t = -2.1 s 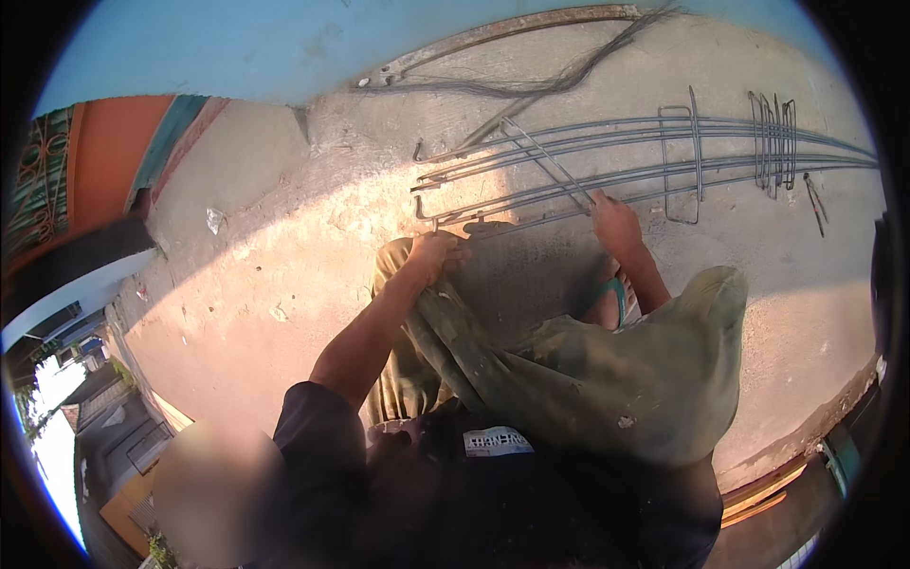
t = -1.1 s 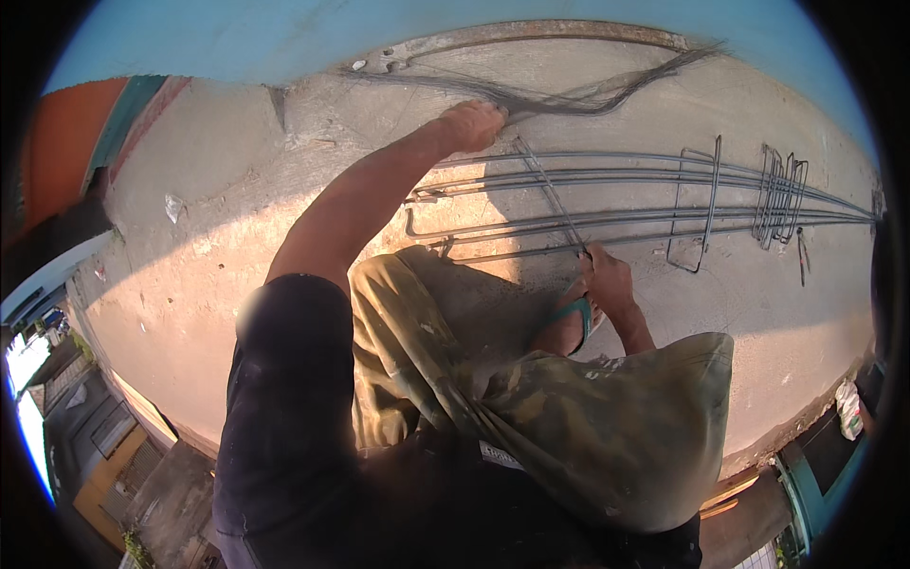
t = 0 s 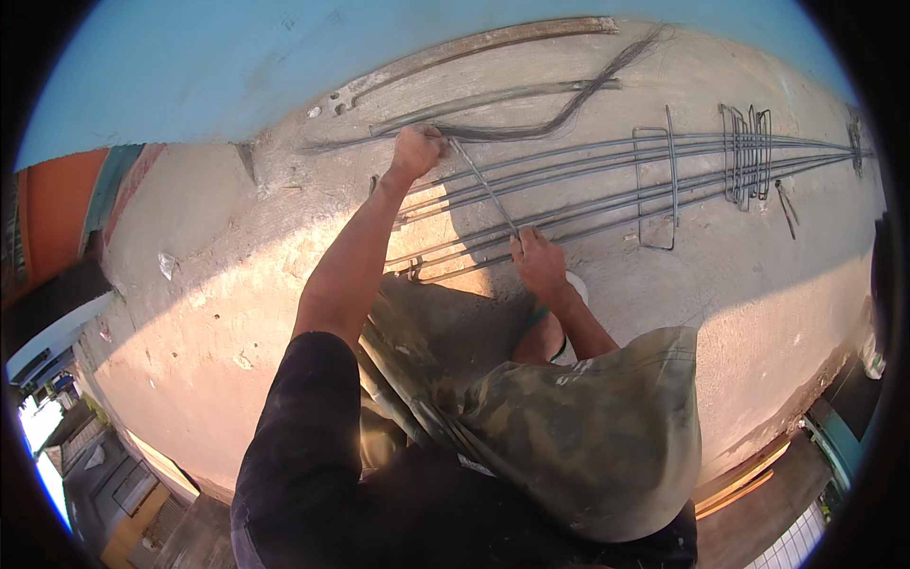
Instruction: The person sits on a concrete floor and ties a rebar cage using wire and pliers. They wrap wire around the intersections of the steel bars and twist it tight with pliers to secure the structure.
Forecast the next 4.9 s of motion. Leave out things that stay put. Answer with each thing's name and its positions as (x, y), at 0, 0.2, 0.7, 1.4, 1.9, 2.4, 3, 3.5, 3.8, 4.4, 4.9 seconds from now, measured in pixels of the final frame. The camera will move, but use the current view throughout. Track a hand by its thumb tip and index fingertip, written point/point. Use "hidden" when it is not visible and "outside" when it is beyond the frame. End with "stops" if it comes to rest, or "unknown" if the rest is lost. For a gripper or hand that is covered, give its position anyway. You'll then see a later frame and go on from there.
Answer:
bundle of thin tie wire: (512, 134) (476, 52) (532, 135) (532, 135) (534, 84) (526, 116) (555, 162) (569, 163) stops
grey metal pipe: (493, 97) (493, 97) (493, 97) (527, 96) (489, 50) (486, 72) (506, 104) (498, 70) (524, 17) (572, 83) (509, 52)
rectangular steel stirrup: (481, 185) (489, 183) (494, 186) (495, 186) (502, 184) (502, 188) (500, 188) (494, 189) (494, 187) (499, 191) (503, 190)
left hand: (442, 141)/(440, 133) (421, 46)/(416, 42) (459, 186)/(455, 171) (456, 132)/(447, 113) (436, 96)/(426, 80) (430, 110)/(436, 85) (457, 132)/(447, 107) (409, 112)/(394, 109) (467, 37)/(460, 23) (519, 110)/(517, 92) (459, 73)/(450, 56)

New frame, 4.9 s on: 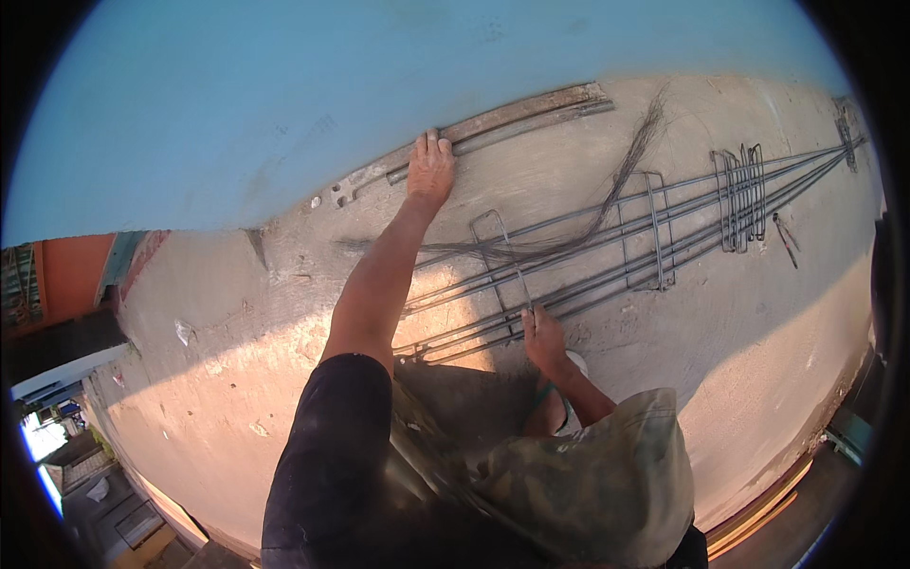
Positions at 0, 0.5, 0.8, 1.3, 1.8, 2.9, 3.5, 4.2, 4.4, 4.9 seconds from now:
bundle of thin tie wire: (562, 249) (562, 249) (562, 249) (562, 249) (562, 249) (550, 250) (506, 64) (678, 161) (667, 166) (667, 166)
grey metal pipe: (498, 137) (504, 157) (507, 159) (467, 139) (469, 132) (463, 141) stops
rusty flat rebar bending tool: (472, 127) (475, 147) (476, 148) (469, 153) stops
rectangular steel stirrup: (502, 273) (501, 275) (501, 273) (500, 274) (505, 272) (499, 274) (495, 280) (500, 274) (493, 279) (482, 269)
long hooked steel rebar: (619, 199) (619, 199) (619, 199) (619, 199) (619, 199) (619, 199) (619, 199) (619, 199) (619, 199) (594, 203)
single strand of tie wire: hidden hidden hidden hidden hidden hidden hidden hidden (431, 288) (507, 291)
left hand: (453, 158)/(443, 142) (449, 185)/(453, 166) (449, 181)/(450, 159) (402, 162)/(401, 144) (474, 164)/(455, 133) (491, 241)/(472, 193) (472, 112)/(448, 124) (600, 138)/(590, 106) (441, 276)/(430, 267) (379, 262)/(367, 257)
right hand: (524, 314)/(531, 318) (526, 313)/(532, 314) (526, 313)/(532, 314) (520, 316)/(529, 316) (530, 315)/(536, 314) (522, 314)/(529, 319) (495, 322)/(507, 322) (504, 317)/(514, 319) (506, 319)/(513, 316) (499, 297)/(506, 292)

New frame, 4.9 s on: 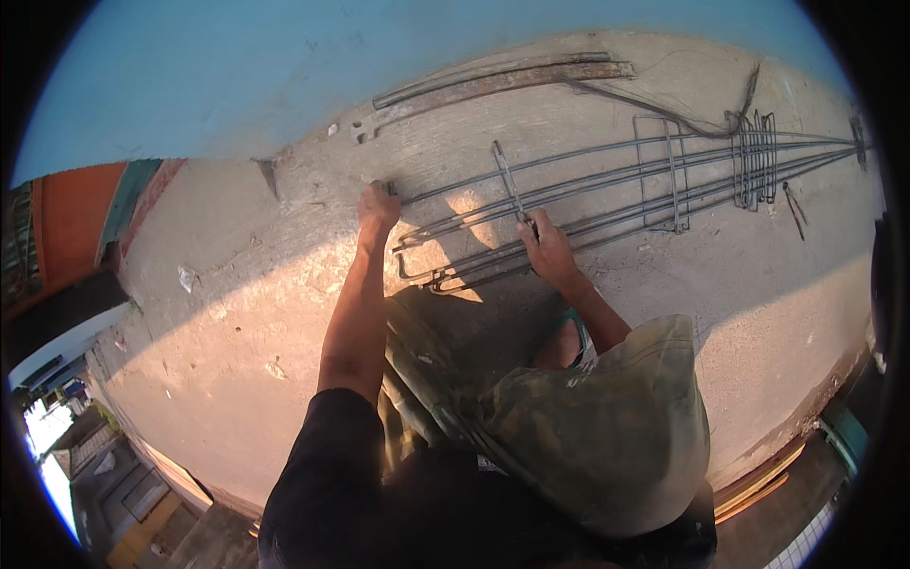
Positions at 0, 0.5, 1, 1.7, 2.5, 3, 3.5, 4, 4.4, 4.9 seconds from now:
rectangular steel stirrup: (509, 189) (516, 196) (515, 203) (515, 203) (506, 216) stops
long hooked steel rebar: (611, 145) (631, 145) (629, 165) (625, 151) (601, 142) (601, 136) (598, 136) (602, 137) stops
single strand of tie wire: (529, 220) hidden hidden (551, 150) (539, 154) (543, 156) (510, 194) (491, 178) (489, 169) (473, 137)
left hand: (398, 196)/(385, 192) (396, 216)/(394, 212) (391, 251)/(390, 253) (393, 199)/(393, 179) (490, 163)/(479, 163) (480, 156)/(475, 160) stops
right hand: (521, 226)/(527, 223) (522, 221)/(529, 213) (521, 191)/(532, 193) (536, 165)/(544, 163) (540, 147)/(547, 145) (541, 150)/(535, 145) (515, 205)/(506, 197) (494, 181)/(486, 185) (501, 176)/(499, 170) (463, 120)/(454, 107)

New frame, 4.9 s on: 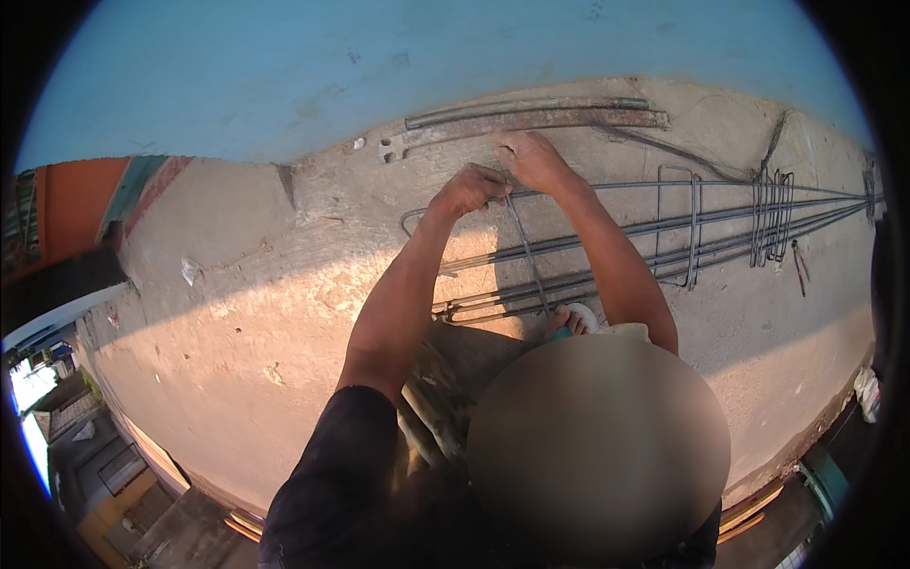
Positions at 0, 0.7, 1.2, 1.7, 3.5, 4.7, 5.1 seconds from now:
long hooked steel rebar: (633, 184) (634, 182) (632, 182) (630, 184) (632, 183) (659, 187) (658, 177)
single strand of tie wire: (506, 168) (513, 197) (505, 189) (513, 185) (504, 185) (500, 194) (493, 179)
left hand: (511, 189)/(508, 192) (512, 189)/(505, 194) (509, 183)/(504, 185) (511, 176)/(508, 188) (503, 198)/(487, 173) (500, 190)/(494, 188) (490, 174)/(489, 177)
right hand: (500, 149)/(492, 133) (517, 211)/(513, 209) (507, 205)/(505, 203) (510, 208)/(508, 208) (524, 180)/(519, 176) (597, 364)/(605, 332) (689, 431)/(702, 433)

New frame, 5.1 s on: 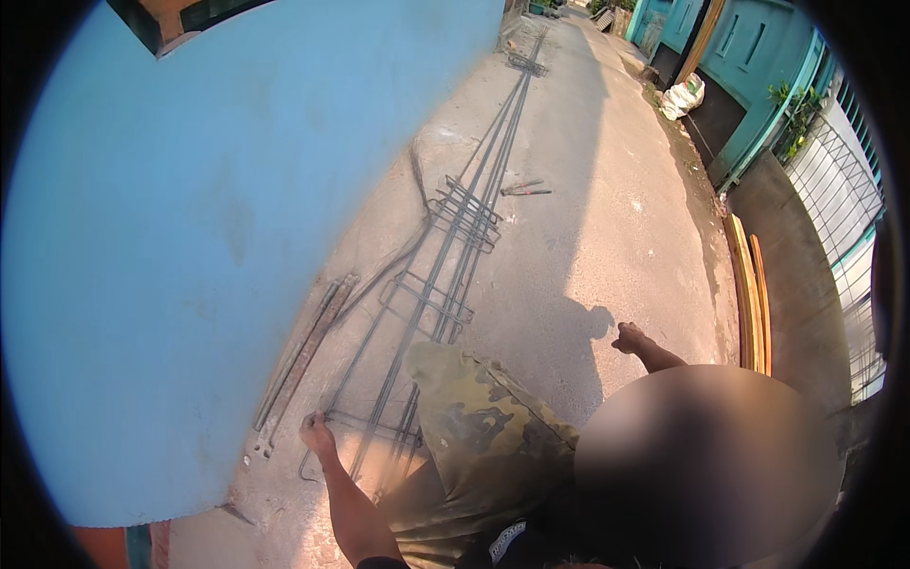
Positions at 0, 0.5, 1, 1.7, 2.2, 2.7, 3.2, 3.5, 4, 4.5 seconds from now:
pliers with red-marked handles: (523, 189) (523, 189) (518, 189) (515, 254) (452, 334) (408, 374) (402, 382) (396, 369) (316, 377) (313, 386)
rectangular steel stirrup: (370, 431) (356, 433) (354, 459) (367, 425) (345, 444) (341, 456) (352, 457) (350, 460) (342, 458) (341, 454)
long hooked steel rebar: (387, 306) (395, 297) (390, 318) (373, 323) (357, 342) (353, 354) (355, 361) stops
single strand of tie wire: (324, 414) (321, 431) (319, 440) (323, 416) (323, 394) (322, 394) (323, 399) (321, 399) (326, 396) (329, 404)
left hand: (319, 413)/(321, 415) (312, 431)/(316, 433) (309, 444)/(318, 449) (318, 411)/(323, 417) (328, 396)/(332, 403) (325, 398)/(331, 403) (337, 410)/(330, 412) stops
right hand: (611, 345)/(620, 330) (531, 228)/(536, 214) (513, 213)/(519, 193) (511, 253)/(515, 246) (467, 333)/(462, 324) (418, 371)/(420, 361) (424, 387)/(423, 376) (424, 366)/(419, 363) (331, 350)/(324, 358) (323, 355)/(318, 365)

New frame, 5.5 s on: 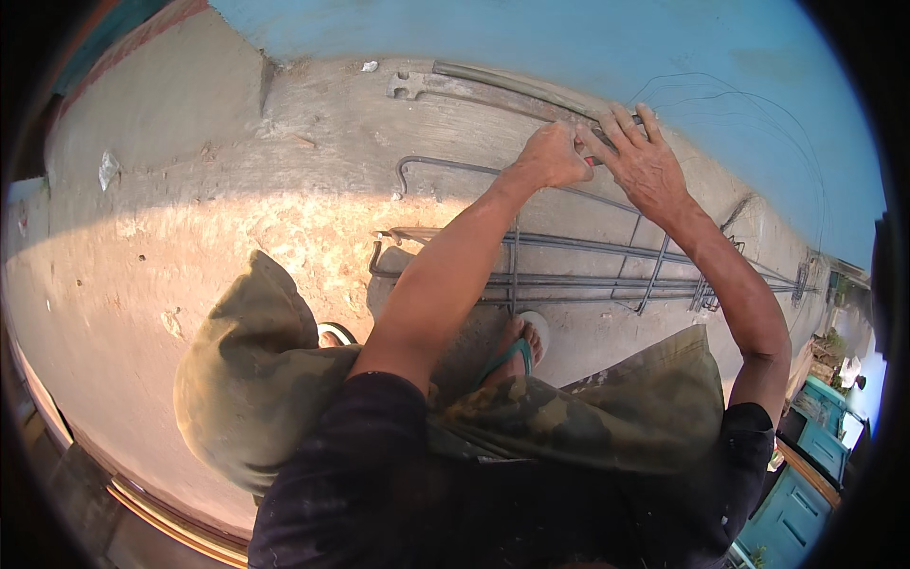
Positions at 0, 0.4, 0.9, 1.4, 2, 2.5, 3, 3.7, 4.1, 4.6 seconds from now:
pliers with red-marked handles: (583, 154) (591, 158) (590, 152) (602, 150) (599, 141) (617, 155) (611, 140) (616, 155) (608, 177) (563, 107)
single strand of tie wire: (711, 88) (770, 92) (763, 86) (771, 80) (781, 73) (752, 90) (719, 110) (568, 131) (585, 171) (607, 242)
left hand: (579, 174)/(575, 163) (589, 170)/(578, 154) (590, 147)/(581, 131) (597, 180)/(590, 170) (614, 173)/(594, 167) (618, 166)/(604, 154) (608, 166)/(596, 158) (615, 173)/(589, 128) (589, 165)/(589, 167) (603, 207)/(605, 214)
right hand: (617, 158)/(596, 133) (628, 167)/(622, 147) (627, 152)/(609, 131) (640, 149)/(619, 125) (643, 128)/(614, 104) (669, 150)/(661, 129) (637, 142)/(610, 114) (638, 185)/(645, 201) (622, 220)/(613, 210) (612, 158)/(623, 128)

